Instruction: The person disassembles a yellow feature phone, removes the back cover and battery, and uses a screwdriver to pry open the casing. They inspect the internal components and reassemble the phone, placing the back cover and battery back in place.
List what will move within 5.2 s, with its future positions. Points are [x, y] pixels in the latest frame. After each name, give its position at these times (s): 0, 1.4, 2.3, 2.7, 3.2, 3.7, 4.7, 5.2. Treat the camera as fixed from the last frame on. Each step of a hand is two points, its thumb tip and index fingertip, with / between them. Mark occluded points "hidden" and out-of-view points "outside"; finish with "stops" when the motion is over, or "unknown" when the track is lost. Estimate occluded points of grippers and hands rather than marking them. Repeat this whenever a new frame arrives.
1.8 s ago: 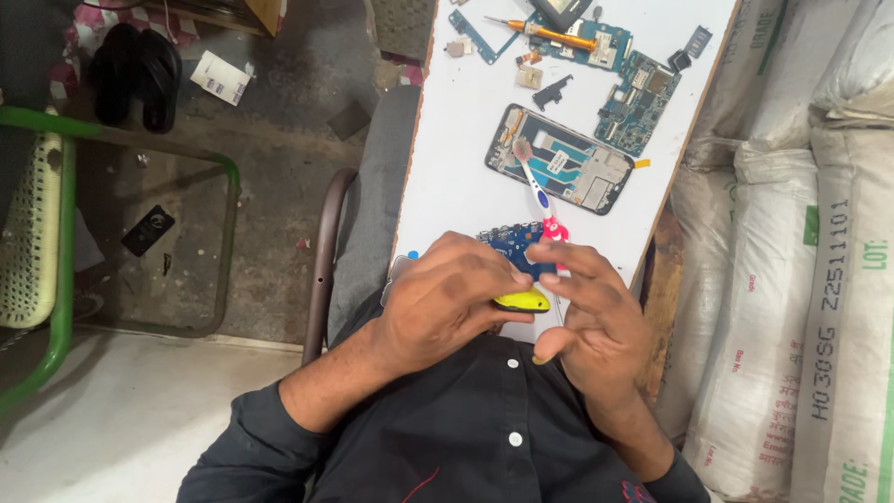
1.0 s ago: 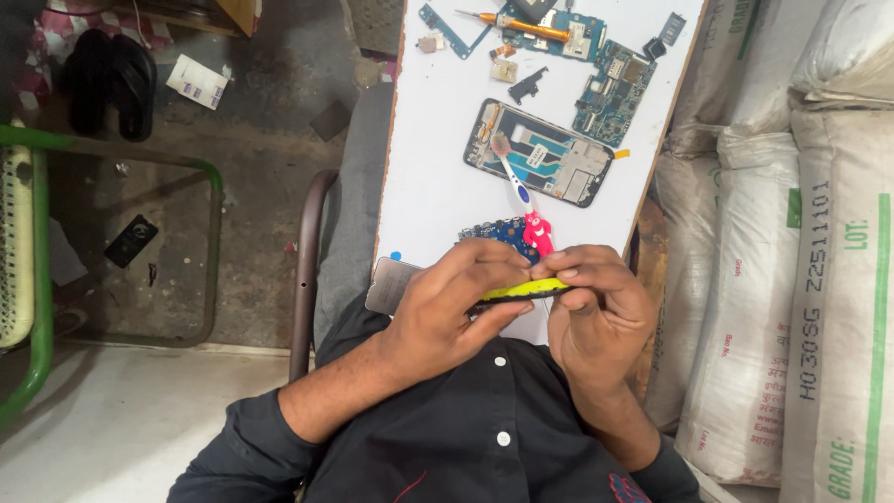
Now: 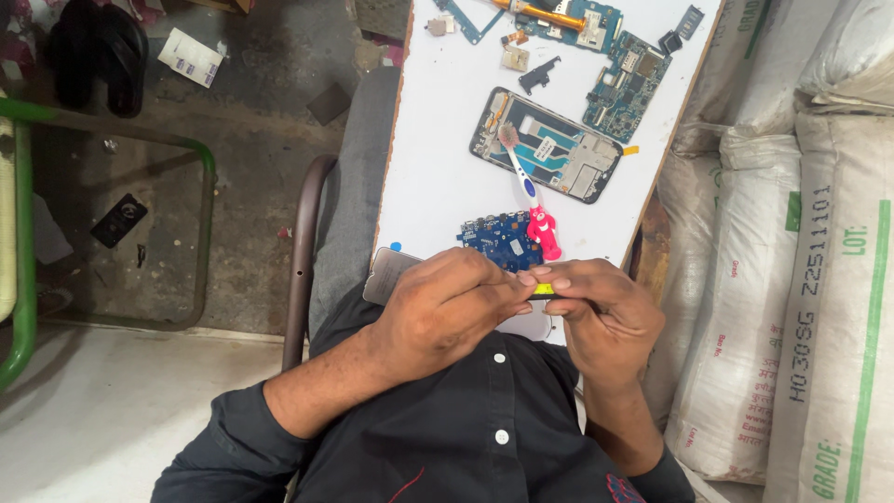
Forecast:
left hand: [528, 315]/[527, 288] [522, 317]/[522, 272] [517, 312]/[521, 286] [512, 294]/[525, 259] [521, 311]/[534, 278] [540, 327]/[551, 302] [520, 319]/[533, 289] [514, 304]/[534, 283]
right hand: [551, 300]/[559, 282] [572, 312]/[571, 280] [542, 314]/[554, 290] [564, 293]/[566, 271] [519, 320]/[532, 282] [558, 335]/[556, 309] [532, 313]/[552, 289] [524, 318]/[554, 283]

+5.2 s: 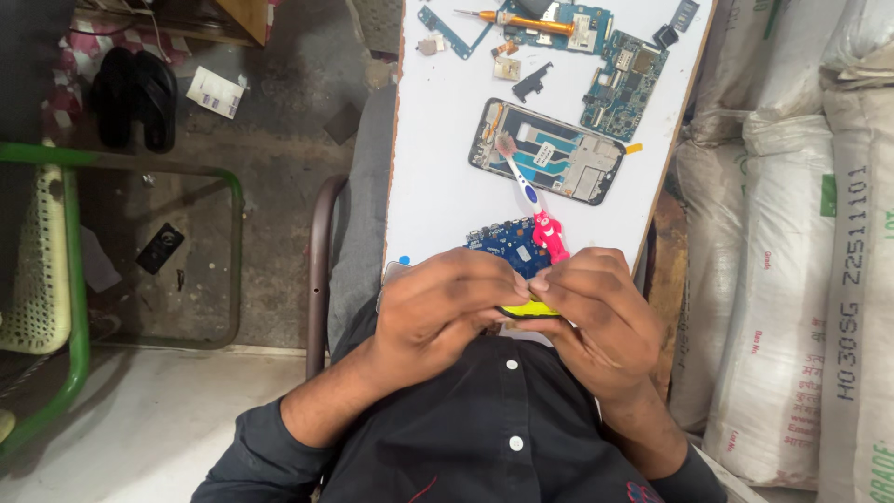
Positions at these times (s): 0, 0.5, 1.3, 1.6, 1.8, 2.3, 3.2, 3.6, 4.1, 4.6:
yellow and black feature phone: [531, 306] [563, 326] [526, 303] [531, 304] [533, 305] [544, 285] [542, 347] [521, 293] [528, 283] [552, 299]
left hand: [502, 311]/[517, 290] [506, 328]/[526, 312] [511, 312]/[522, 292] [512, 315]/[517, 305] [517, 317]/[523, 297] [489, 293]/[497, 275] [510, 333]/[528, 319] [537, 319]/[548, 311] [513, 307]/[514, 266] [507, 303]/[508, 286]
right hand: [516, 324]/[540, 287] [559, 349]/[597, 293] [523, 315]/[539, 294] [521, 317]/[540, 303] [524, 318]/[547, 296] [592, 316]/[597, 272] [586, 373]/[543, 336] [543, 319]/[537, 275] [534, 293]/[548, 261] [549, 312]/[559, 289]

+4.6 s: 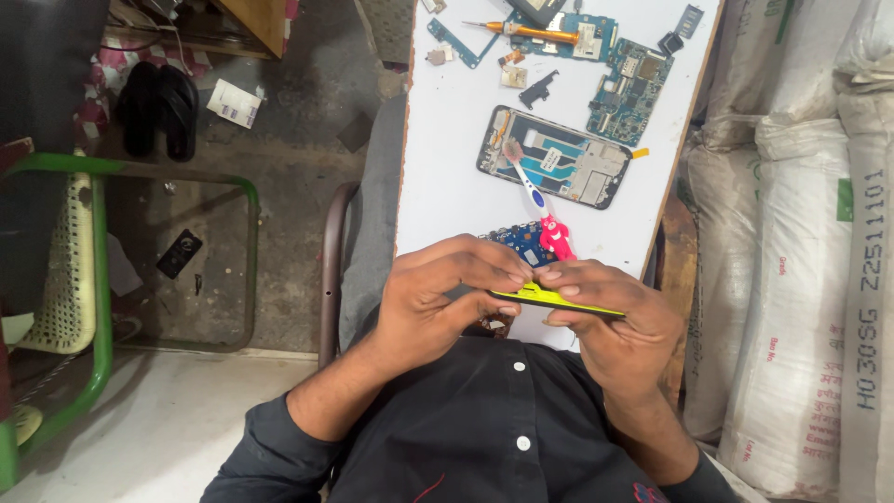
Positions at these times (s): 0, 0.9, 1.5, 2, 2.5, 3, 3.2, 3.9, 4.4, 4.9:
yellow and black feature phone: [556, 300] [541, 302] [480, 257] [454, 248] [454, 248] [429, 255] [425, 258] [422, 259] [418, 256] [452, 285]
left hand: [511, 304]/[511, 287] [546, 347]/[557, 275] [440, 227]/[475, 184] [415, 211]/[468, 183] [421, 208]/[468, 193] [389, 199]/[470, 203] [377, 202]/[482, 204] [386, 204]/[474, 195] [386, 209]/[465, 187] [427, 212]/[505, 219]
right hand: [553, 314]/[564, 290] [596, 290]/[564, 280] [511, 306]/[496, 258] [564, 260]/[578, 232] [537, 243]/[550, 220] [537, 245]/[552, 224] [538, 246]/[554, 225] [543, 245]/[557, 223] [564, 250]/[579, 231] [462, 366]/[478, 307]

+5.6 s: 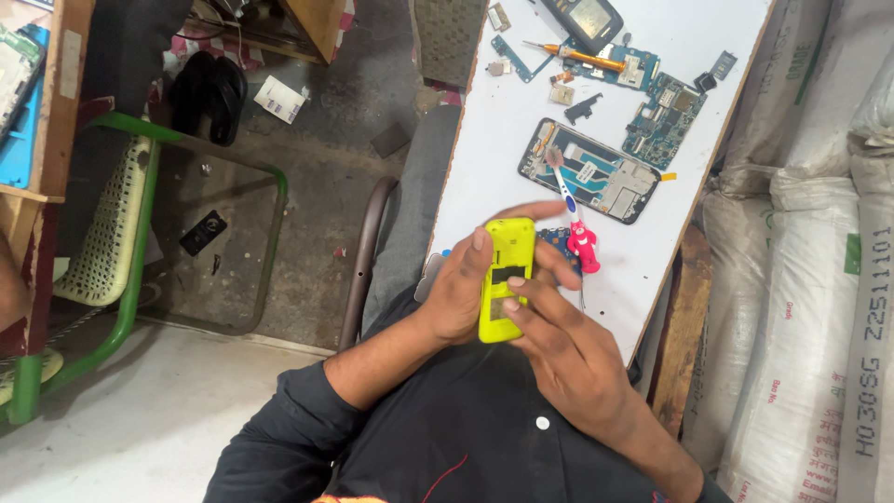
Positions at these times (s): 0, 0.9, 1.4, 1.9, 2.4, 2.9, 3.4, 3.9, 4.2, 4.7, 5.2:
yellow and black feature phone: [506, 278] [544, 256] [548, 268] [533, 263] [517, 249] [524, 262] [534, 258] [535, 254] [547, 261] [552, 281] [554, 278]
left hand: [475, 229]/[556, 213] [531, 264]/[537, 195] [543, 295]/[555, 213] [543, 284]/[544, 205] [524, 247]/[520, 192] [522, 225]/[529, 216] [539, 266]/[537, 182] [539, 280]/[533, 187] [551, 298]/[564, 216] [541, 297]/[573, 246] [552, 302]/[570, 239]
right hand: [510, 335]/[509, 301] [550, 298]/[543, 256] [570, 285]/[541, 272] [551, 305]/[544, 263] [537, 312]/[533, 267] [547, 315]/[551, 288] [551, 317]/[558, 285] [546, 322]/[553, 285] [558, 311]/[562, 275] [564, 319]/[584, 270] [565, 314]/[585, 268]

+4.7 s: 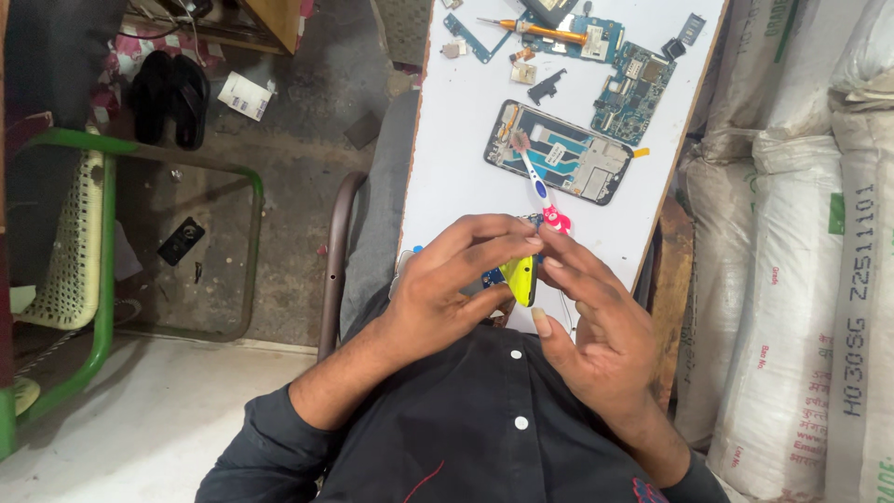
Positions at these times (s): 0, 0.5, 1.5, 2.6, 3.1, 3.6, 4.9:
yellow and black feature phone: [520, 275] [522, 272] [522, 267] [518, 253] [521, 253] [520, 243] [515, 239]
left hand: [512, 291]/[535, 238] [522, 296]/[532, 232] [529, 289]/[523, 231] [518, 288]/[547, 252] [522, 287]/[551, 253] [518, 275]/[553, 243] [516, 281]/[523, 211]
right hand: [536, 313]/[550, 261] [538, 307]/[553, 258] [533, 305]/[545, 258] [549, 301]/[558, 257] [551, 300]/[562, 252] [546, 292]/[548, 239] [524, 305]/[531, 268]

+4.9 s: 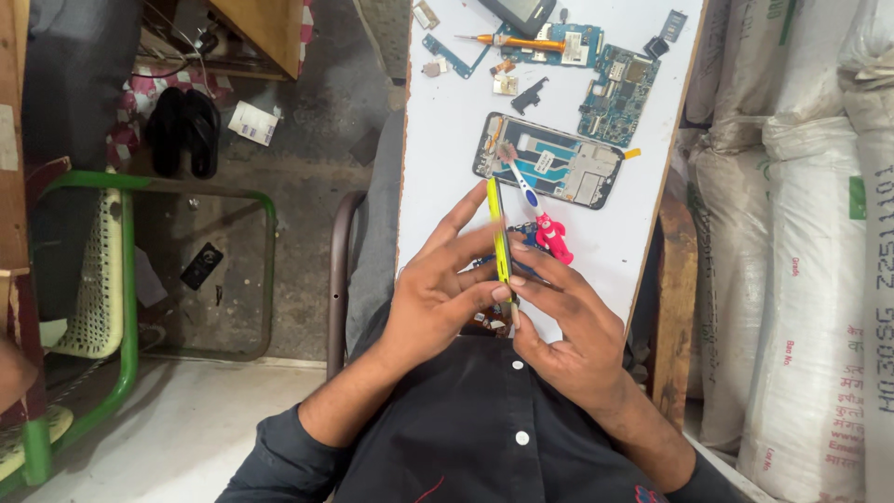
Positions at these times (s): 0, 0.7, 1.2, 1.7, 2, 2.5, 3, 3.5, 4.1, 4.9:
left hand: [504, 286]/[505, 216] [491, 280]/[482, 196] [495, 281]/[478, 196] [493, 282]/[478, 192] [495, 284]/[479, 197] [497, 287]/[486, 199] [501, 292]/[489, 200] [501, 288]/[486, 195] [499, 289]/[488, 197] [511, 295]/[490, 205]
right hand: [514, 309]/[516, 273] [503, 311]/[517, 271] [510, 304]/[513, 265] [505, 307]/[511, 269] [507, 307]/[513, 263] [512, 305]/[516, 262] [512, 303]/[520, 261] [512, 299]/[518, 263] [512, 302]/[520, 264] [515, 291]/[524, 246]

